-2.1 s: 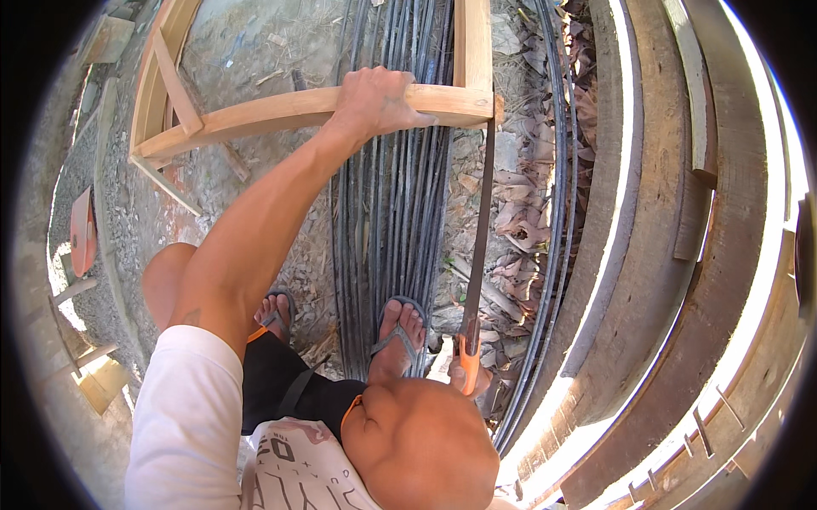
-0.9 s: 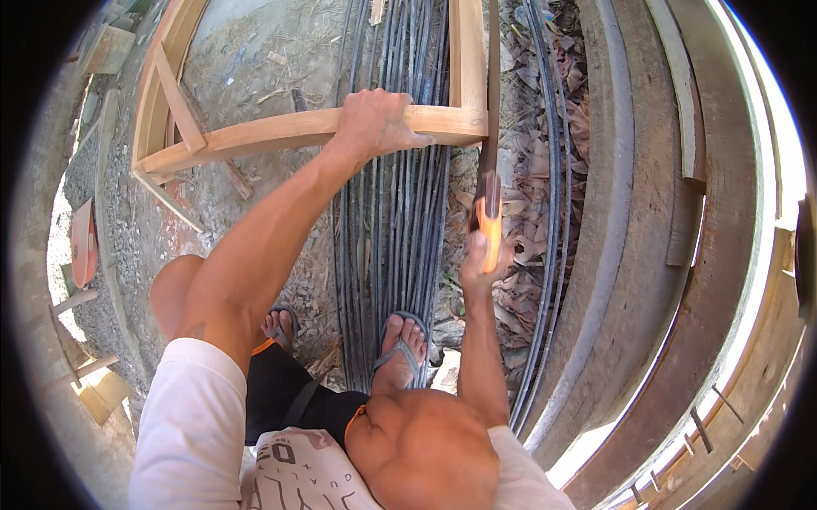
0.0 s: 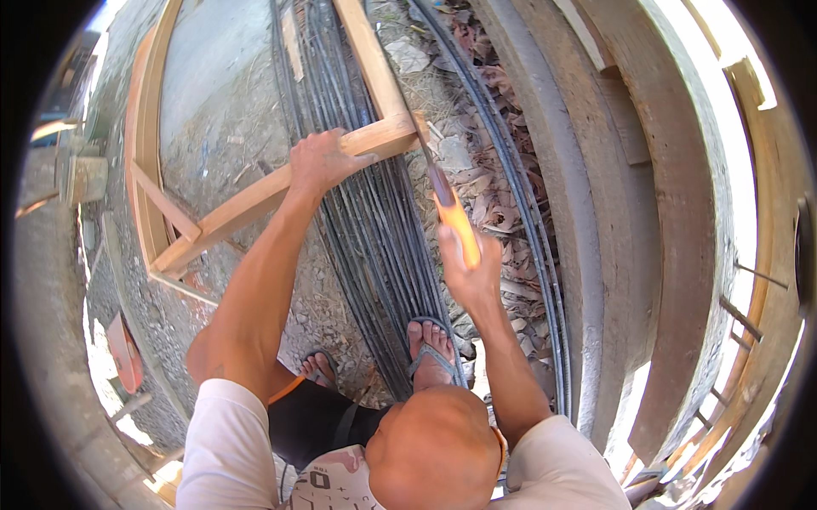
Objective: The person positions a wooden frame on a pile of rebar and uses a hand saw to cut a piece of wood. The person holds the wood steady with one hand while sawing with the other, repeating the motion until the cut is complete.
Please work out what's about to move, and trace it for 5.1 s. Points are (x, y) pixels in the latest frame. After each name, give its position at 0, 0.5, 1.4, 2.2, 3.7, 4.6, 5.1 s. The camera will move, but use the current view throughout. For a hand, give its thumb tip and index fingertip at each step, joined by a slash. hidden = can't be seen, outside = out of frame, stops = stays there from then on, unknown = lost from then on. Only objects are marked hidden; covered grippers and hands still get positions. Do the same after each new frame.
hand saw with orange handle: (433, 168) (431, 162) (445, 218) (472, 260) (433, 146) (475, 253) (473, 256)
right hand: (443, 230)/(447, 248) (432, 216)/(439, 229) (455, 267)/(456, 273) (485, 334)/(478, 314) (453, 204)/(455, 229) (486, 309)/(487, 324) (485, 320)/(483, 304)

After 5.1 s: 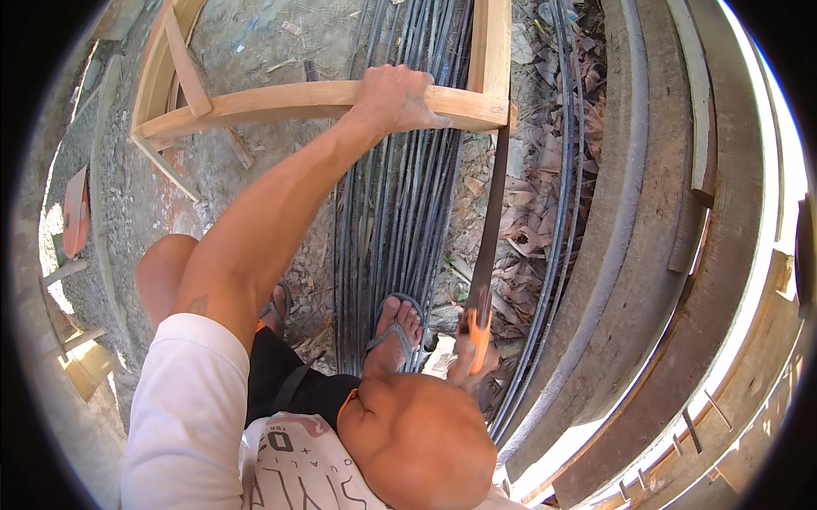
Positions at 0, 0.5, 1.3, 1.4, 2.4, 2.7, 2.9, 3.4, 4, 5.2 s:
hand saw with orange handle: (485, 259) (482, 248) (503, 169) (511, 140) (501, 165) (475, 263) (502, 161) (500, 158) (480, 274) (495, 181)
right hand: (472, 324)/(472, 307) (468, 322)/(456, 322) (492, 247)/(477, 257) (504, 193)/(489, 216) (487, 229)/(474, 245) (458, 339)/(462, 313) (482, 227)/(476, 239) (484, 225)/(474, 237) (468, 330)/(467, 314) (477, 247)/(470, 251)

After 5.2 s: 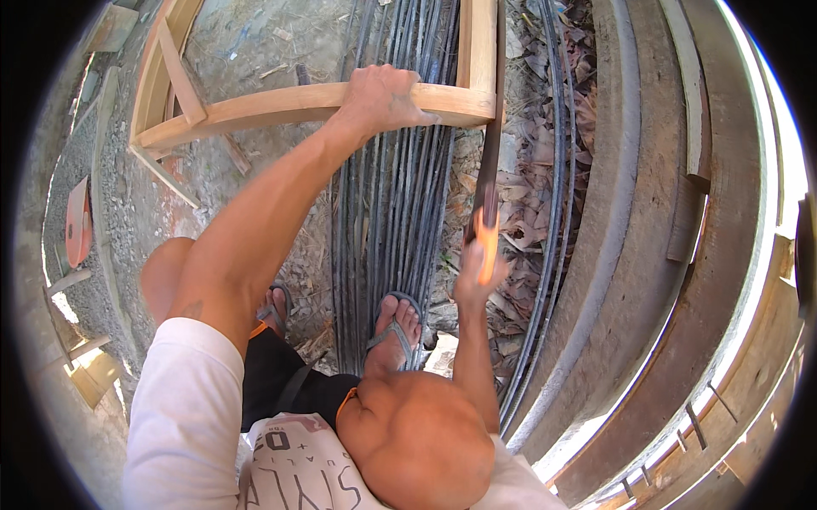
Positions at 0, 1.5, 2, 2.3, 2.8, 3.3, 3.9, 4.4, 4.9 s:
hand saw with orange handle: (488, 176) (480, 210) (492, 165) (481, 229) (476, 248) (474, 250) (482, 176) (462, 245) (472, 205)
right hand: (471, 244)/(466, 248) (467, 281)/(460, 295) (482, 236)/(475, 256) (472, 286)/(464, 288) (460, 320)/(459, 305) (457, 326)/(465, 299) (465, 245)/(462, 256) (444, 311)/(452, 294) (456, 276)/(459, 266)

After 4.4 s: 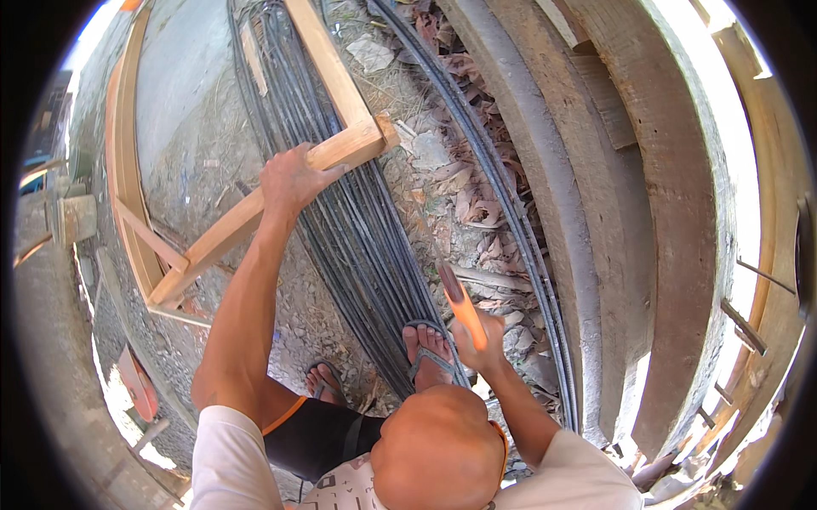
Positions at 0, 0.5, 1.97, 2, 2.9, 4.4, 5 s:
hand saw with orange handle: (438, 255) (418, 218) (417, 169) (422, 185) (467, 278) (447, 273) (445, 268)
right hand: (451, 321)/(452, 302) (435, 288)/(438, 277) (437, 242)/(442, 253) (440, 251)/(444, 260) (485, 362)/(483, 350) (463, 350)/(465, 332) (463, 344)/(463, 317)

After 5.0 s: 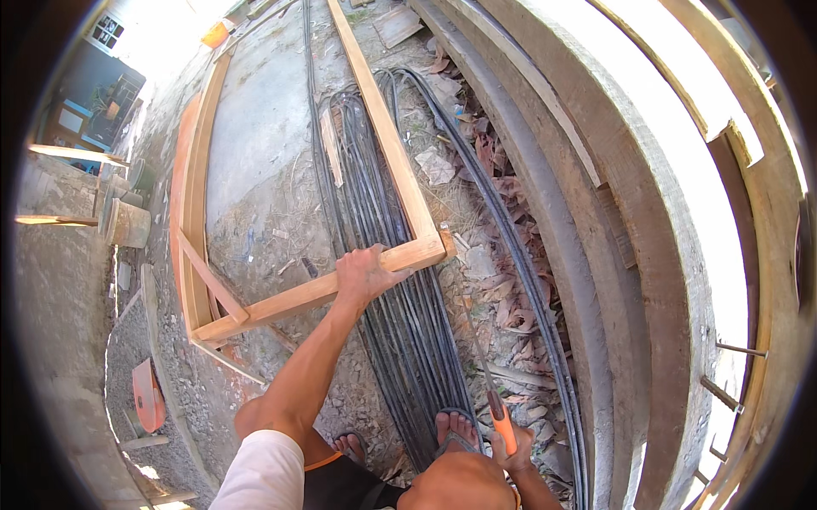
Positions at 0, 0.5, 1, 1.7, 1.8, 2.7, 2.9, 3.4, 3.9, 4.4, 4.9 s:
hand saw with orange handle: (483, 363) (487, 369) (484, 370) (479, 283) (464, 263) (486, 332) (470, 272) (471, 271) (469, 268) (476, 260) (493, 301)
left hand: (408, 277)/(379, 260) (410, 276)/(380, 258) (407, 275)/(376, 259) (424, 267)/(394, 250) (418, 272)/(389, 257) (416, 270)/(387, 258) (414, 271)/(386, 254) (416, 267)/(388, 250) (417, 265)/(387, 248) (425, 269)/(395, 254) (426, 270)/(400, 257)
right hand: (490, 429)/(494, 406) (495, 424)/(497, 402) (490, 427)/(494, 413) (489, 333)/(482, 340) (474, 308)/(475, 324) (491, 383)/(492, 382) (482, 330)/(486, 346) (483, 333)/(484, 344) (483, 324)/(483, 342) (488, 311)/(482, 311) (496, 333)/(497, 335)

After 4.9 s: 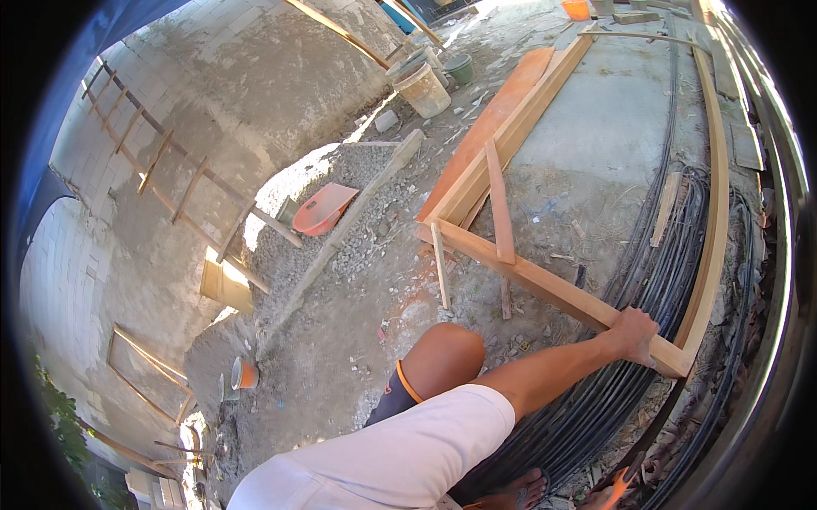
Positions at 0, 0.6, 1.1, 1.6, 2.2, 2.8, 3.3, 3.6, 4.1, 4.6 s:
hand saw with orange handle: (651, 433) (638, 444) (623, 447) (628, 434) (600, 467) (606, 457) (603, 459) (663, 394) (638, 437) (615, 456)
left hand: (647, 367)/(640, 338) (646, 366)/(638, 335) (637, 358)/(630, 327) (639, 352)/(635, 316) stops
right hand: (629, 457)/(623, 458) (626, 454)/(623, 450) (580, 490)/(577, 491) (587, 473)/(592, 468) (554, 505)/(572, 495) (555, 505)/(570, 497) (556, 501)/(569, 494) (633, 426)/(629, 430) (598, 476)/(596, 475) (567, 499)/(580, 491)

